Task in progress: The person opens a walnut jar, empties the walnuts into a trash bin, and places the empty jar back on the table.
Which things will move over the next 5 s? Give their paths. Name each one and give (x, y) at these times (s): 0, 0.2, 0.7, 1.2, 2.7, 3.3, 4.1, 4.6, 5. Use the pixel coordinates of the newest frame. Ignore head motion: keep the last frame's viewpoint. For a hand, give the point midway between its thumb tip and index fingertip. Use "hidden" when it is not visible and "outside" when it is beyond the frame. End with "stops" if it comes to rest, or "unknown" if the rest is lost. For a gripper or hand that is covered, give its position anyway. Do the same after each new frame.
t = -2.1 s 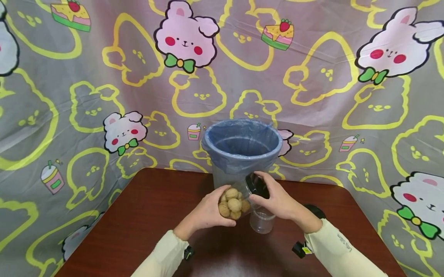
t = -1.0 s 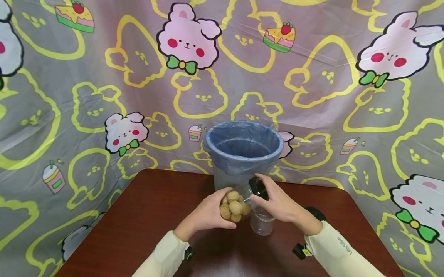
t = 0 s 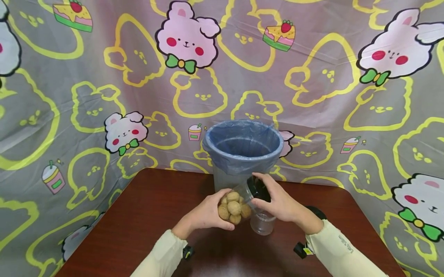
tall clear plastic jar: (239, 202) (239, 205) (238, 206) (237, 207) (233, 202) (226, 195) (221, 190) stops
black round jar lid: (259, 190) (259, 191) (259, 192) (259, 192) (268, 193) (287, 196) (301, 217) (302, 228) (299, 234)
bunch of walnuts: (233, 209) (233, 211) (233, 212) (233, 213) (226, 209) (219, 202) (214, 198) stops
left hand: (235, 210) (235, 212) (234, 214) (234, 215) (227, 211) (220, 203) (214, 199) stops
right hand: (252, 187) (252, 188) (252, 190) (252, 191) (261, 191) (281, 193) (295, 218) (296, 228) (294, 233)

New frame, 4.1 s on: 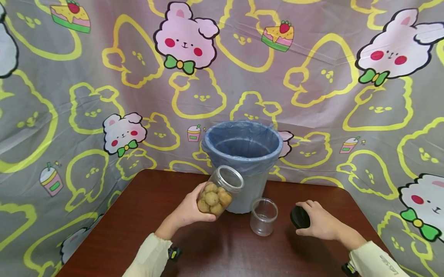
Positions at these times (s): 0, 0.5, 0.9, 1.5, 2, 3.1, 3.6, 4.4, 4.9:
tall clear plastic jar: (220, 192) (219, 190) (219, 190) (220, 190) (219, 190) (214, 185) (208, 175) (203, 149) (203, 138)
black round jar lid: (301, 218) (301, 229) (299, 235) (298, 237) stops
bunch of walnuts: (214, 199) (213, 198) (213, 198) (214, 198) (213, 198) (208, 192) (201, 183) (197, 158) (196, 146)
left hand: (214, 200) (213, 199) (213, 199) (214, 198) (213, 198) (208, 194) (201, 183) (197, 159) (196, 146)
right hand: (295, 219) (296, 229) (294, 234) (292, 239) (292, 239) (292, 228) (295, 205) (290, 151) (282, 138)

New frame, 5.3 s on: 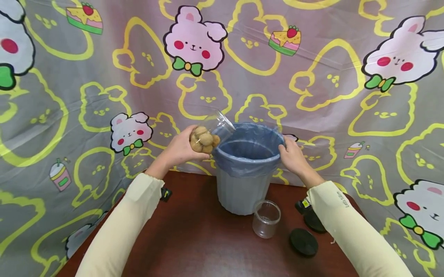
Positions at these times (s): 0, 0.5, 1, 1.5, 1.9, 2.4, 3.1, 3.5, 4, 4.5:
tall clear plastic jar: (212, 133) (214, 128) (217, 126) (219, 125) (220, 125) (218, 127) (217, 127) (219, 128) stops
bunch of walnuts: (203, 140) (205, 134) (208, 131) (209, 130) (211, 129) (213, 131) (219, 131) (221, 133) stops
left hand: (205, 141) (207, 135) (209, 133) (208, 131) (209, 130) (207, 130) (208, 125) stops

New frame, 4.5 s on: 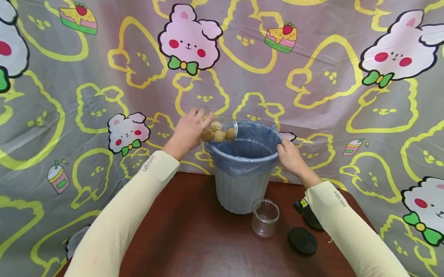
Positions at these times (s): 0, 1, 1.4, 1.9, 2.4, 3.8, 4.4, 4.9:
tall clear plastic jar: (216, 129) (219, 128) (218, 128) (218, 127) (219, 128) (220, 129) (220, 129) (226, 131)
left hand: (206, 123) (209, 122) (209, 124) (210, 126) (210, 124) (209, 121) (208, 126) (215, 120)

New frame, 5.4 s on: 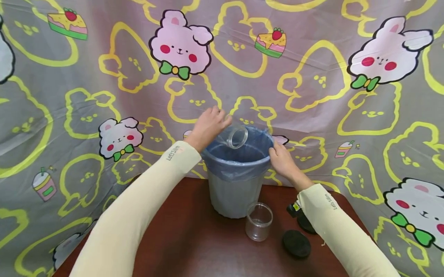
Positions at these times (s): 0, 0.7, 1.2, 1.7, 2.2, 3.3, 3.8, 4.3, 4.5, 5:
tall clear plastic jar: (231, 132) (219, 128) (229, 134) (226, 127) (224, 132) (193, 127) (184, 135) (178, 150) (178, 154) (175, 162)
left hand: (222, 118) (211, 115) (220, 119) (218, 116) (212, 121) (184, 131) (180, 144) (177, 160) (176, 164) (175, 170)

